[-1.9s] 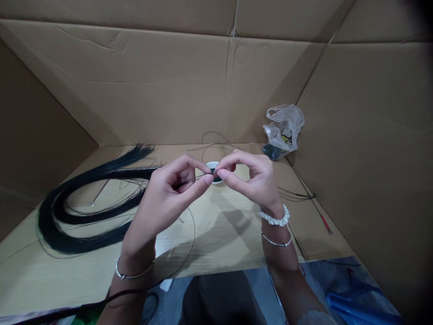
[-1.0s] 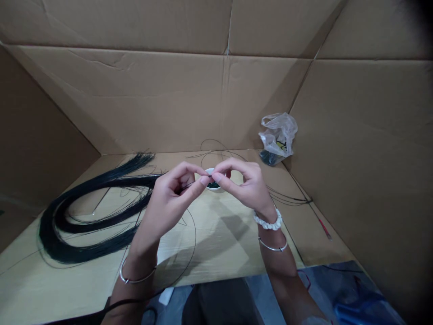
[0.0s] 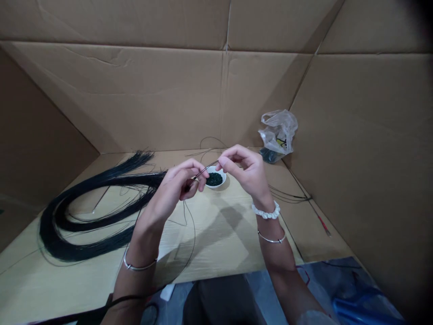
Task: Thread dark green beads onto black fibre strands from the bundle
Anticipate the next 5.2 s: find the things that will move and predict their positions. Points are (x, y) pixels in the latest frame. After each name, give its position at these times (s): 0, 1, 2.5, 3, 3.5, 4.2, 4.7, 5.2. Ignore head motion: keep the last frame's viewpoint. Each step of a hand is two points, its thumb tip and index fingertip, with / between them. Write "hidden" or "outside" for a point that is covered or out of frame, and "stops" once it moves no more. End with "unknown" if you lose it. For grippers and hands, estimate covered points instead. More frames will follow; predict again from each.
dark green bead: hidden hidden (222, 163) (219, 165) (218, 165) (218, 167) stops
left hand: (200, 170)/(206, 178) (204, 165)/(206, 166) (195, 170)/(197, 172) (194, 172)/(193, 172) (194, 172)/(193, 172) (196, 175)/(196, 175) (199, 178)/(199, 177) (200, 178)/(199, 178)
right hand: (218, 159)/(220, 165) (209, 171)/(207, 174) (222, 162)/(219, 156) (217, 167)/(216, 159) (218, 166)/(217, 158) (218, 168)/(216, 165) (213, 175)/(210, 167) (214, 171)/(213, 166)

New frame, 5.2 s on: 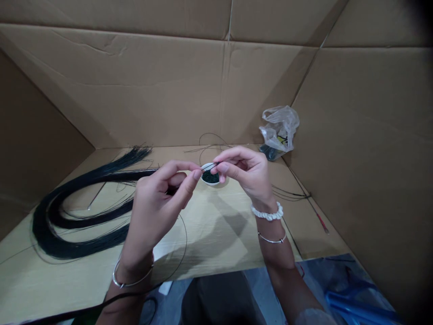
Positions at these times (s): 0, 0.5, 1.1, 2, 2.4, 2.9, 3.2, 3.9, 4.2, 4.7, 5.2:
thin black fibre strands: (202, 170) (202, 174) (197, 162) (204, 168) (202, 160) (201, 159) (202, 159) (200, 158) (198, 162) (200, 177) (199, 184)
dark green bead: (216, 164) (215, 168) (218, 163) hidden hidden hidden hidden hidden (217, 156) (229, 163) (227, 170)
left hand: (200, 175)/(199, 175) (200, 178)/(199, 179) (195, 167)/(193, 165) (202, 173)/(202, 168) (201, 165)/(200, 159) (200, 161)/(197, 157) (200, 162)/(199, 157) (199, 159)/(198, 157) (196, 163)/(193, 162) (198, 182)/(196, 177) (191, 188)/(195, 185)
right hand: (215, 168)/(213, 162) (214, 175)/(214, 167) (219, 165)/(215, 162) (204, 168)/(199, 172) (203, 159)/(202, 163) (205, 158)/(201, 162) (204, 160)/(201, 161) (203, 158)/(201, 160) (218, 154)/(214, 156) (229, 160)/(228, 162) (224, 169)/(222, 169)

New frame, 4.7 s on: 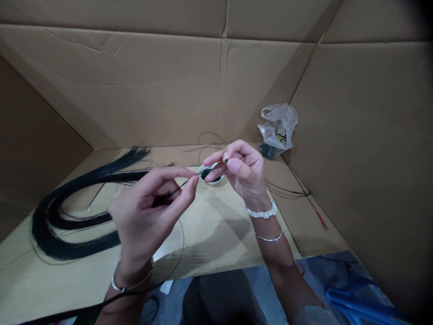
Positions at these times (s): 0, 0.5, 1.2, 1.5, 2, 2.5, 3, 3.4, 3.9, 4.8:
thin black fibre strands: (198, 175) (196, 183) stops
dark green bead: (226, 161) (224, 168) (221, 169) (222, 169) (222, 168) (222, 168) (221, 167) (221, 167) (221, 167) (216, 170)
left hand: (196, 181)/(193, 175) (189, 186)/(193, 184) (188, 185)/(192, 184) (187, 184)/(193, 185) (188, 185)/(193, 184) (189, 186)/(193, 186) (189, 186)/(193, 187) (190, 186)/(194, 186) (191, 188)/(195, 189) (193, 185)/(192, 188)
right hand: (226, 158)/(226, 160) (221, 167)/(220, 167) (220, 168)/(221, 168) (220, 167)/(220, 167) (219, 167)/(221, 166) (218, 167)/(220, 167) (217, 166)/(220, 167) (217, 167)/(220, 165) (217, 167)/(219, 166) (215, 173)/(215, 169)

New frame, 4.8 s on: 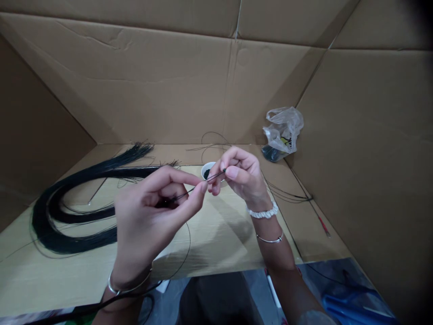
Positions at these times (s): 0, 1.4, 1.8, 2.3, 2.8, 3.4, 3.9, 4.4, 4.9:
thin black fibre strands: (205, 181) (204, 181) (205, 182) (206, 183) (208, 185) (206, 175) (203, 175) (208, 170) (204, 171)
dark green bead: (225, 171) (219, 172) (219, 173) (219, 175) (219, 180) (216, 173) (212, 169) hidden hidden
left hand: (201, 184)/(200, 188) (204, 188)/(202, 190) (204, 191)/(201, 193) (205, 191)/(203, 192) (211, 190)/(208, 193) (212, 179)/(207, 181) (214, 176)/(209, 172) (206, 170)/(208, 172) (187, 146)/(215, 165)
right hand: (224, 173)/(223, 169) (218, 177)/(219, 172) (219, 180)/(219, 173) (220, 182)/(220, 174) (219, 187)/(218, 182) (216, 179)/(215, 172) (215, 171)/(214, 172) (222, 161)/(223, 167) (217, 165)/(218, 170)

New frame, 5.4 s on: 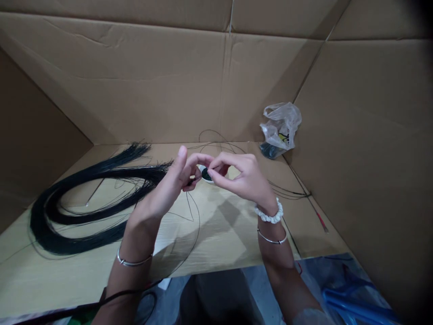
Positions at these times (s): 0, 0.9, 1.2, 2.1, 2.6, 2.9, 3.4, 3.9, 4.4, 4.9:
thin black fibre strands: (199, 178) (198, 172) (207, 163) (207, 163) (200, 159) (196, 158) (197, 162) stops
right hand: (209, 172)/(211, 176) (207, 165)/(207, 169) (210, 158)/(211, 161) unknown

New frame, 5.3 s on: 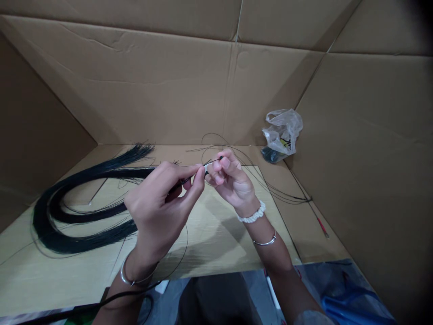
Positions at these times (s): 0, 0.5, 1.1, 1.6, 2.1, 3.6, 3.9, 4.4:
thin black fibre strands: (204, 165) (204, 165) (204, 165) (205, 166) (206, 168) (208, 172) stops
dark green bead: (220, 158) (219, 158) (218, 158) (215, 160) (214, 164) (218, 169) (218, 170) (215, 173)
left hand: (201, 174)/(203, 174) (200, 174)/(203, 174) (201, 174)/(202, 176) (203, 174)/(205, 176) (204, 176)/(206, 176) (207, 180)/(208, 180) (207, 180)/(209, 181) (210, 181)/(212, 180)
right hand: (220, 160)/(214, 157) (219, 161)/(216, 157) (218, 160)/(216, 157) (214, 162)/(212, 160) (214, 164)/(211, 161) (215, 169)/(214, 168) (216, 170)/(214, 168) (215, 174)/(212, 165)

